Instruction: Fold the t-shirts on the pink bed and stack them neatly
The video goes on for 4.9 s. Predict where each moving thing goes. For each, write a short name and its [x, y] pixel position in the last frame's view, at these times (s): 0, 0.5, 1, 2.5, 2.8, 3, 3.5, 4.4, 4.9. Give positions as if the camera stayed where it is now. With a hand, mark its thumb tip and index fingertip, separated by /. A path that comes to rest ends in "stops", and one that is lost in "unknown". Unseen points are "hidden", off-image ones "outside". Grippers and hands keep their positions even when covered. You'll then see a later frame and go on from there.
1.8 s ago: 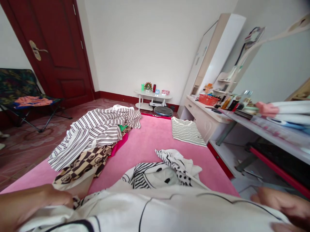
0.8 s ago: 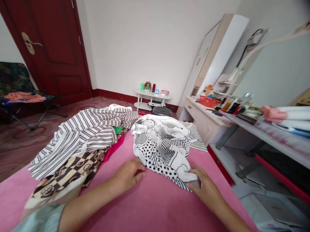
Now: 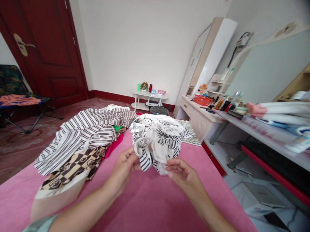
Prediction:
white t-shirt with black cartoon print: [157, 139] [155, 140] [156, 159] [156, 166] [158, 159] [159, 157] [160, 157] [154, 157] [151, 157]
left hand: [143, 152]/[144, 155] [127, 149]/[129, 146] [107, 196]/[115, 188] [122, 191]/[126, 184] [159, 160]/[157, 148] [159, 160]/[157, 149] unknown
right hand: [168, 172]/[168, 165] [176, 158]/[175, 158] [186, 200]/[181, 188] [207, 218]/[206, 220] [190, 146]/[191, 146] [188, 137]/[190, 137] [194, 127]/[192, 126] [159, 146]/[160, 140] [160, 146]/[160, 140]

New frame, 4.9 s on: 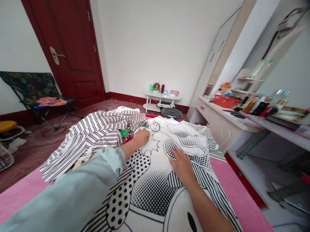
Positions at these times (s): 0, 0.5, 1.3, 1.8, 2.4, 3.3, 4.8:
white t-shirt with black cartoon print: [161, 169] [161, 169] [161, 169] [160, 170] [158, 171] [159, 172] [158, 185]

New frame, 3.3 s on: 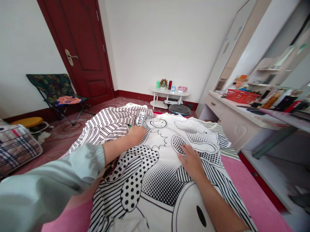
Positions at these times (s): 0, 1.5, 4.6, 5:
white t-shirt with black cartoon print: [167, 166] [166, 178] [161, 198] [169, 173]
left hand: [143, 136]/[145, 136] [153, 156]/[154, 145] [114, 216]/[124, 206] [169, 158]/[167, 147]
right hand: [179, 153]/[180, 146] [191, 161]/[194, 151] outside [182, 168]/[180, 154]

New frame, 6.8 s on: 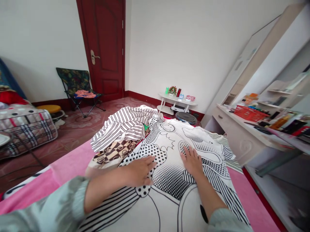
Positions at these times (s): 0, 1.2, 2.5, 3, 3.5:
white t-shirt with black cartoon print: [170, 171] [174, 175] [189, 149] [184, 153] [188, 154]
left hand: [153, 180]/[158, 164] [136, 173]/[138, 167] [181, 174]/[178, 169] [183, 172]/[183, 174] [188, 184]/[191, 183]
right hand: [182, 153]/[185, 146] [182, 153]/[185, 147] [157, 129]/[156, 128] [178, 119]/[178, 119] [195, 132]/[196, 131]

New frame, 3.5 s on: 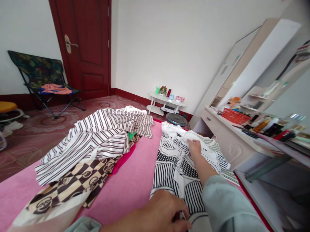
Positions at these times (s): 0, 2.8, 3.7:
white t-shirt with black cartoon print: [183, 171] outside outside
left hand: [189, 228]/[191, 223] outside unknown

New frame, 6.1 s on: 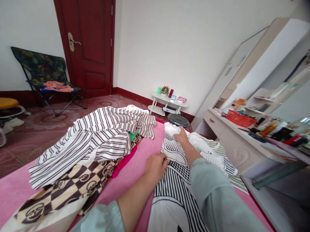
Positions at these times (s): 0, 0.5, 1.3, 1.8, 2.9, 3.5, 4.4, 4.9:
white t-shirt with black cartoon print: [183, 174] [181, 175] [188, 183] [188, 184] outside outside outside [205, 230]
left hand: [168, 160]/[168, 160] [167, 163]/[165, 165] [165, 162]/[163, 162] [158, 155]/[158, 156] outside outside outside [167, 191]/[166, 173]

